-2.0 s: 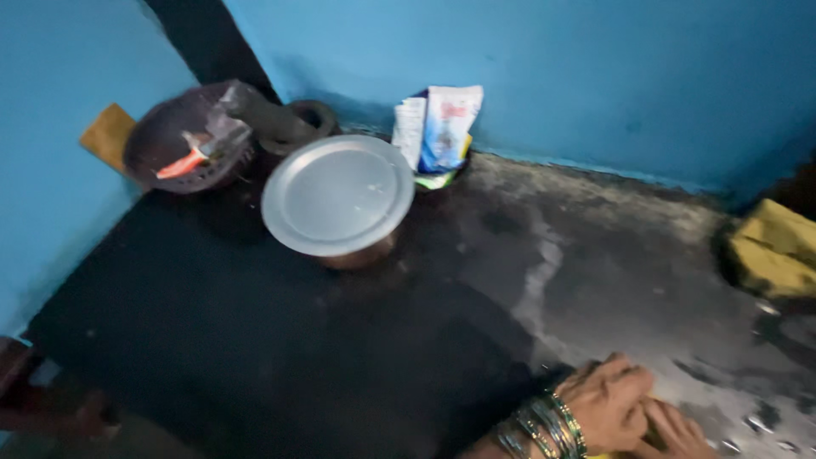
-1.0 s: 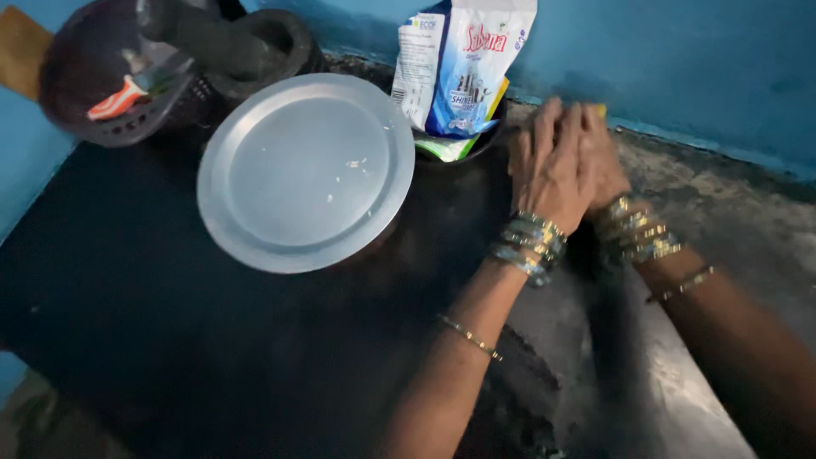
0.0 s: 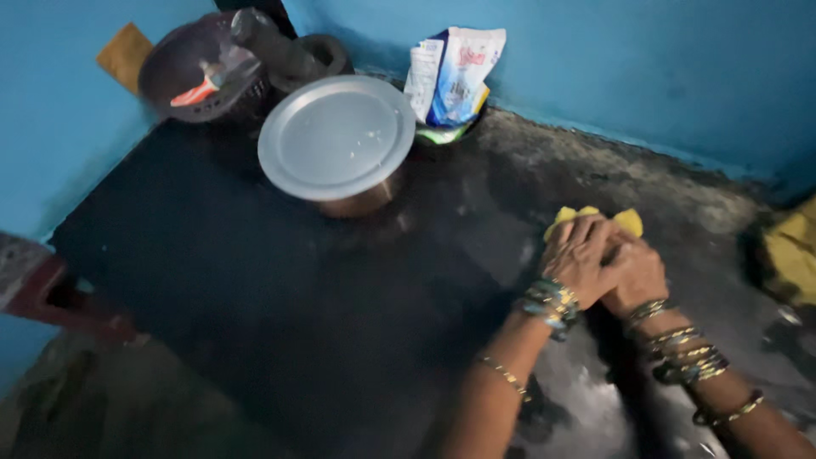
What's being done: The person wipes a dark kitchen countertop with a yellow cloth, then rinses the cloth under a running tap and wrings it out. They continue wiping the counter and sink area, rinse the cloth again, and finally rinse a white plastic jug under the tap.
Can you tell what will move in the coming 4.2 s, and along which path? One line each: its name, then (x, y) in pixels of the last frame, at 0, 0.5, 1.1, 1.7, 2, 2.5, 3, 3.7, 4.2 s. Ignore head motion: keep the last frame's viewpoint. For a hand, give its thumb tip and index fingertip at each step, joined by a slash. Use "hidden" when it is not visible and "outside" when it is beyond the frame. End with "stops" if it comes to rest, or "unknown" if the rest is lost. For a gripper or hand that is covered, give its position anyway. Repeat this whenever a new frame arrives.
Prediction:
yellow sponge cloth: (595, 223) (601, 231) (608, 241) (587, 140) (537, 198) (488, 455) (537, 380) (415, 366) (344, 382)
left hand: (628, 254)/(613, 224) (645, 388)/(631, 346) (593, 290)/(605, 258) (601, 178)/(619, 142) (563, 239)/(577, 205) (487, 439)/(485, 391) (529, 334)/(509, 291) (426, 346)/(419, 320) (360, 411)/(330, 386)
right hand: (588, 264)/(592, 242) (584, 392)/(583, 353) (622, 302)/(611, 263) (608, 167)/(612, 157) (550, 239)/(559, 220) (471, 415)/(471, 391) (587, 336)/(570, 316) (432, 386)/(409, 345) (354, 418)/(341, 413)

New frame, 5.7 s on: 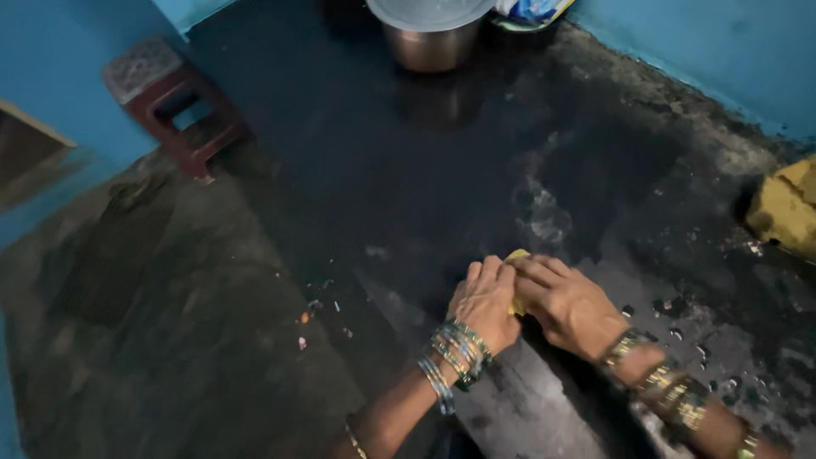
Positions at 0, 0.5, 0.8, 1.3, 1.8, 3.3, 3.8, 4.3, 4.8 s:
yellow sponge cloth: (518, 280) (550, 295) (619, 390) (682, 324) (614, 372) hidden (650, 268) (560, 252) (677, 374)
left hand: (511, 302)/(512, 274) (541, 319)/(542, 297) (598, 418)/(605, 392) (642, 333)/(662, 301) (588, 374)/(602, 359) (641, 358)/(649, 344) (612, 279)/(622, 259) (541, 266)/(557, 244) (637, 404)/(647, 376)
right hand: (535, 305)/(512, 278) (580, 317)/(550, 287) (657, 419)/(612, 383) (726, 370)/(714, 315) (632, 404)/(618, 380) (676, 353)/(670, 324) (654, 284)/(648, 258) (570, 249)/(563, 235) (682, 386)/(665, 372)

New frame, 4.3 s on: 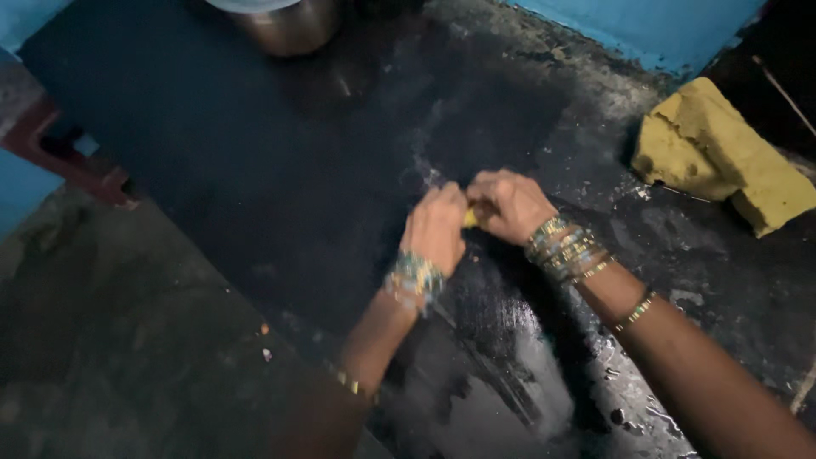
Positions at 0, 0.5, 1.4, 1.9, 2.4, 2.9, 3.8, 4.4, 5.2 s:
yellow sponge cloth: (471, 215) (603, 326) (624, 307) (554, 286) (362, 250) (342, 324) outside (523, 365) outside
left hand: (454, 233)/(464, 208) (562, 350)/(567, 321) (581, 306)/(576, 284) (539, 304)/(551, 289) (351, 257)/(356, 245) (342, 333)/(344, 319) outside (510, 357)/(511, 320) outside
right hand: (481, 210)/(472, 198) (599, 324)/(583, 314) (636, 331)/(614, 306) (576, 309)/(558, 276) (382, 272)/(373, 260) (377, 321)/(352, 318) outside (532, 338)/(507, 319) outside

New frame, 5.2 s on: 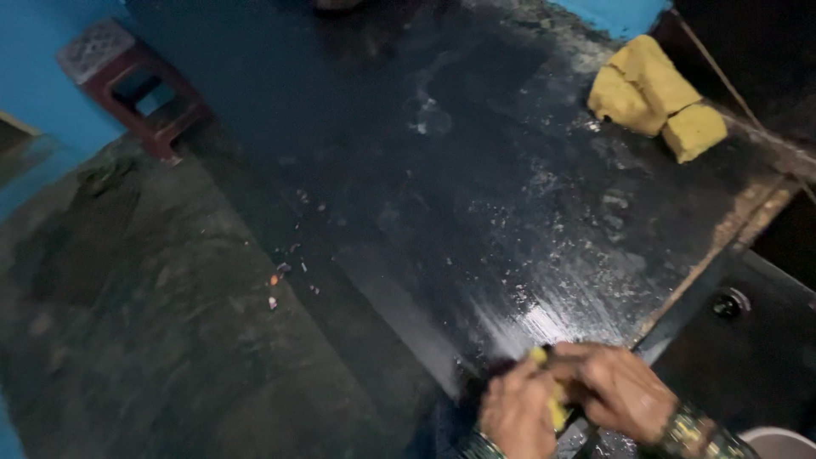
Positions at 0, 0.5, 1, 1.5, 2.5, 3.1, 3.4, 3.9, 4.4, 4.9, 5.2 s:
yellow sponge cloth: (551, 386) (644, 275) (701, 219) (759, 162) (762, 176) (758, 178) (780, 179) stops
long torn yellow sponge pieces: (639, 87) (639, 87) (639, 87) (639, 87) (557, 143) (585, 141) (691, 149) (803, 269) outside (800, 353) (799, 365)
small square yellow sponge: (695, 131) (695, 131) (695, 131) (695, 131) (626, 162) (617, 238) stops
left hand: (545, 412)/(554, 384) (625, 278)/(629, 264) (681, 239)/(689, 227) (685, 119)/(671, 71) (563, 137)/(554, 86) (603, 188)/(597, 94) (721, 184)/(685, 85) outside/(773, 209) outside/(791, 262) (804, 285)/(778, 276) outside
right hand: (574, 393)/(548, 370) (659, 291)/(646, 255) (693, 241)/(703, 212) (726, 189)/(748, 155) (626, 174)/(649, 134) (681, 209)/(703, 162) (769, 148)/(736, 138) outside outside outside outside

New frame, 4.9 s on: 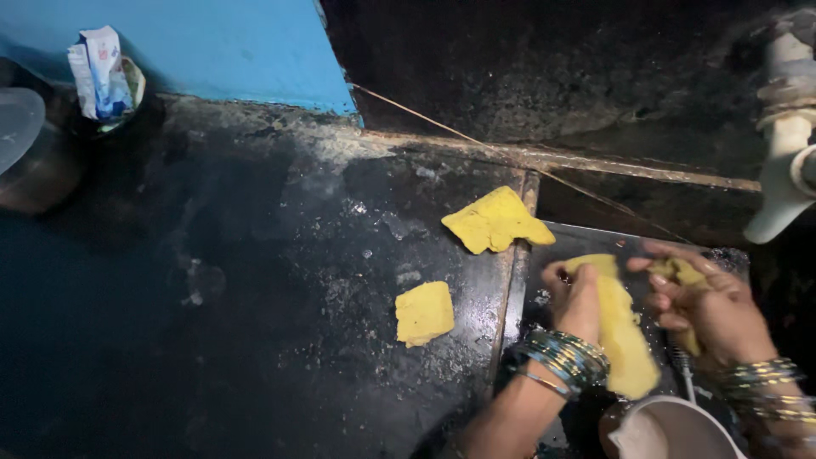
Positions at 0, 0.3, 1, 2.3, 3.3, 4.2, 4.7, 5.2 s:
long torn yellow sponge pieces: (617, 321) (626, 327) (611, 322) (621, 317) (643, 297) hidden hidden (551, 297)
left hand: (587, 264)/(572, 258) (626, 273)/(635, 284) (585, 265)/(603, 278) (579, 264)/(593, 277) (627, 274)/(647, 280) (580, 275)/(599, 306) (593, 277)/(619, 299) (554, 244)/(573, 257)
right hand: (659, 278)/(648, 247) (643, 271)/(628, 268) (653, 299)/(658, 264) (691, 292)/(675, 281) (629, 288)/(645, 263) (631, 269)/(620, 304) (647, 272)/(629, 299) (575, 248)/(552, 242)

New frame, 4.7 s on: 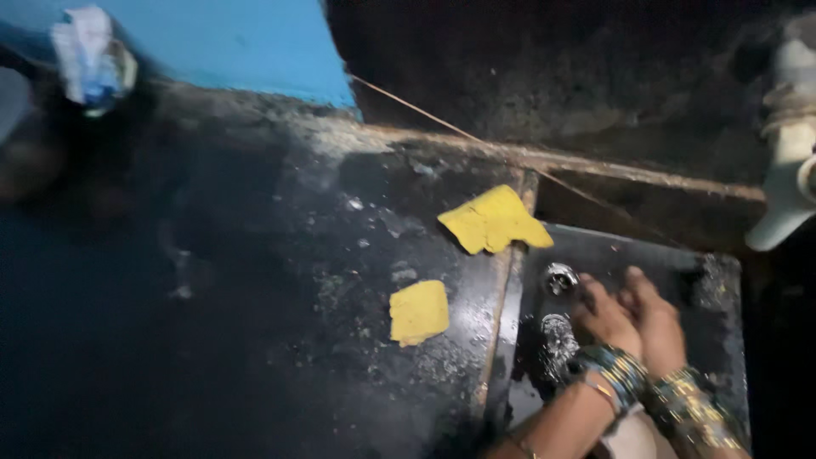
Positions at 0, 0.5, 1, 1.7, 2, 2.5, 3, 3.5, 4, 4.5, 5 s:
yellow sponge cloth: (493, 222) (493, 222) (493, 222) (482, 226) (497, 233) (606, 268) (483, 251) (439, 265) (313, 231) (249, 159) (315, 137)
long torn yellow sponge pieces: hidden (544, 298) (266, 283) (176, 296) stops
small square yellow sponge: (418, 312) (418, 312) (418, 312) (418, 312) (418, 312) (418, 312) (382, 313) (239, 273) (167, 257) (110, 218) (110, 218)
left hand: (585, 277)/(611, 299) (549, 243)/(567, 256) (285, 260)/(267, 252) (329, 219)/(295, 180) (482, 220)/(461, 189) (594, 218)/(593, 224) (454, 299)/(422, 239) (304, 274)/(287, 231) (270, 213)/(235, 184) (323, 164)/(284, 137) (327, 140)/(306, 116)
right hand: (638, 272)/(621, 299) (570, 247)/(546, 241) (409, 279)/(402, 268) (498, 265)/(477, 210) (509, 259)/(511, 228) (613, 244)/(608, 205) (472, 245)/(483, 194) (446, 293)/(425, 241) (327, 267)/(296, 250) (282, 174)/(274, 141) (304, 154)/(316, 118)

